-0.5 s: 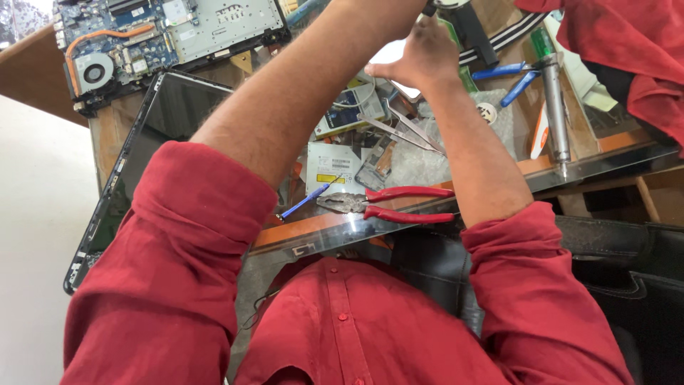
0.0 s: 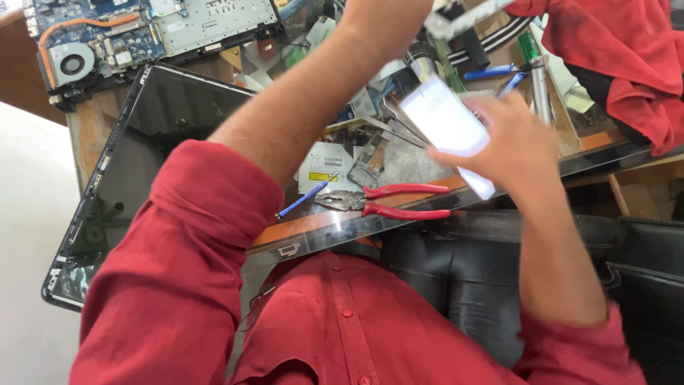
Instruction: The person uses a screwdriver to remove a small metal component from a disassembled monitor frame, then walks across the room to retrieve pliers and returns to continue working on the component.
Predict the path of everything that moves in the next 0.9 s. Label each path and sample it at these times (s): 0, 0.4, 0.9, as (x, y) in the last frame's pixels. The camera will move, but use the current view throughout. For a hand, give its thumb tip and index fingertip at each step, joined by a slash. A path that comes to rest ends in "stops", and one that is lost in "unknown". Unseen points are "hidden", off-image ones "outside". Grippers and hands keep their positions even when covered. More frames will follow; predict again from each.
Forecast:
gold smartphone: (449, 134) (496, 255) (364, 210)
metal plate with hinge bracket: (454, 19) (441, 41) hidden
left hand: (405, 26)/(410, 22) (399, 61)/(400, 63) (251, 190)/(225, 169)
right hand: (435, 158)/(470, 109) (512, 267)/(471, 220) (404, 195)/(349, 185)

